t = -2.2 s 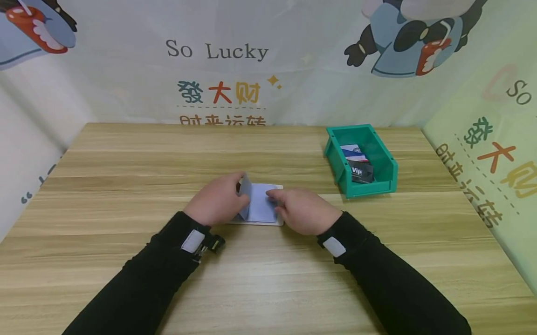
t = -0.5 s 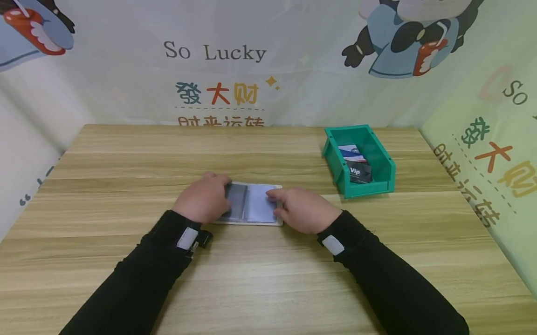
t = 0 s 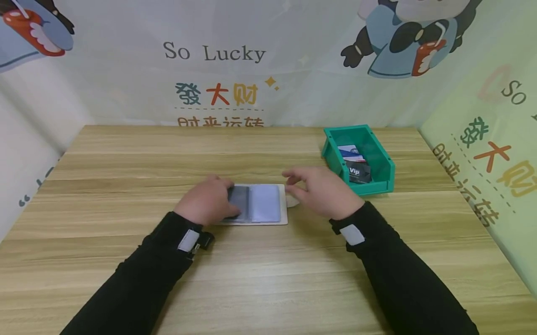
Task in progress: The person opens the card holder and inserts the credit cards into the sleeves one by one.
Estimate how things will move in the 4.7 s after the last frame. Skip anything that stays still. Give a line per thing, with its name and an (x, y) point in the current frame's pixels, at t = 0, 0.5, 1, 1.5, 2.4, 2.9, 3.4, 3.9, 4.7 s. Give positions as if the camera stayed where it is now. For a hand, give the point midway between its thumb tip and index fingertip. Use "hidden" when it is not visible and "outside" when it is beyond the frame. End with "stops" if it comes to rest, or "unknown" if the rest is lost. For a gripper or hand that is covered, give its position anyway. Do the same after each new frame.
black VIP card: (358, 172) (358, 172) (358, 172) (358, 172) (358, 172) (358, 172) (346, 164) stops
right hand: (278, 181) (335, 149) (341, 163) (343, 164) (342, 165) (343, 164) (343, 164) (344, 162) (346, 158)

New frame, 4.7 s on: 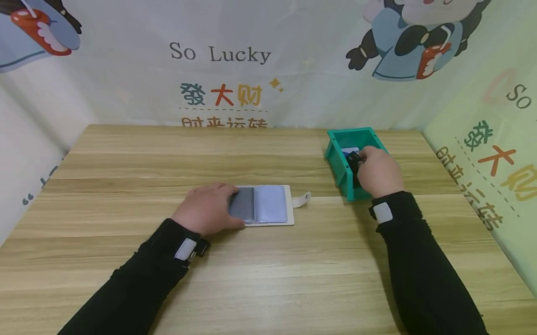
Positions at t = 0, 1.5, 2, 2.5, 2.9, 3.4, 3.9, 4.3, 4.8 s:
black VIP card: (355, 163) (298, 175) (278, 178) (276, 183) (271, 194) (266, 200) (264, 204) (262, 204) (259, 203)
right hand: (349, 160) (301, 164) (279, 183) (276, 192) (271, 196) (268, 194) (266, 194) (264, 197) (262, 204)

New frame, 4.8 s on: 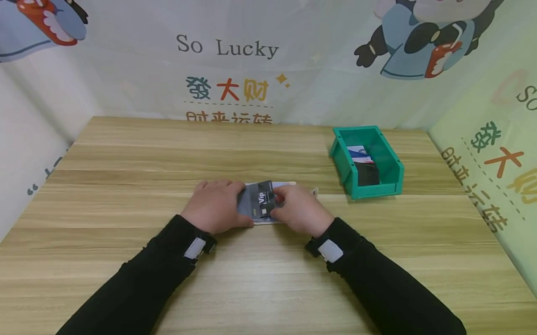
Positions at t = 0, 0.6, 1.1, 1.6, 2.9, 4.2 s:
black VIP card: (263, 199) (257, 200) (251, 202) stops
right hand: (266, 200) (259, 205) (254, 207) (252, 210) (292, 170) (352, 165)

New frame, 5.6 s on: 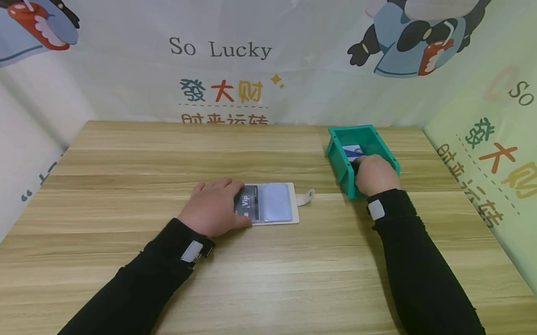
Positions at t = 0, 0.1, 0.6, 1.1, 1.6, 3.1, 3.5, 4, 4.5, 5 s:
black chip card: (356, 168) (356, 168) (356, 167) (356, 166) (355, 166) (358, 164) (362, 152) (342, 145) (297, 167) (274, 182)
right hand: (346, 168) (346, 168) (348, 165) (348, 164) (348, 163) (351, 156) (358, 144) (341, 138) (299, 153) (278, 168)

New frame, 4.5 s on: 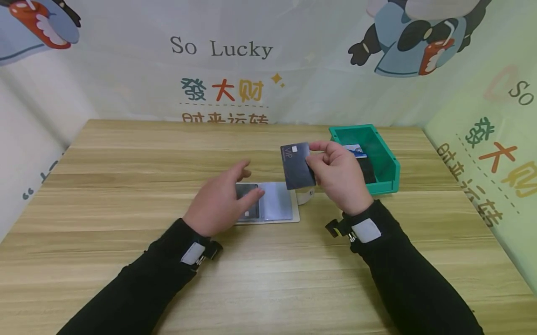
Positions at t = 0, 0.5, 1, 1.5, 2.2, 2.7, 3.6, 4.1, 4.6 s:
black chip card: (298, 166) (275, 181) (265, 182) (251, 194) (252, 198) (254, 200) (257, 200) (264, 201) (271, 201)
left hand: (252, 175) (258, 175) (251, 174) (242, 182) (244, 187) (244, 189) (247, 194) (250, 195) (257, 196)
right hand: (299, 153) (279, 167) (275, 176) (277, 198) (278, 201) (277, 202) (276, 205) (277, 204) (278, 200)

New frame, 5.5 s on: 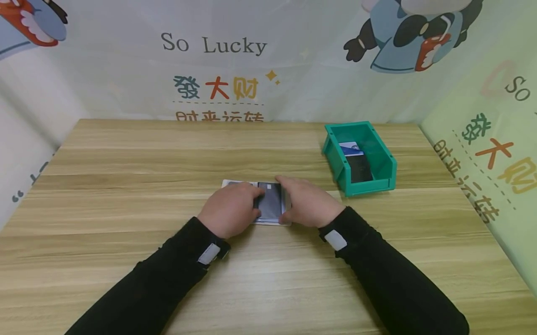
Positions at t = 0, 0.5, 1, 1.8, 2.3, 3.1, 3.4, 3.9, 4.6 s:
left hand: (256, 201) (250, 196) (236, 198) (241, 202) (241, 203) (240, 201) (239, 198) stops
right hand: (271, 196) (270, 196) (269, 198) (267, 188) (265, 183) (263, 184) (259, 187) (253, 193) (245, 205)

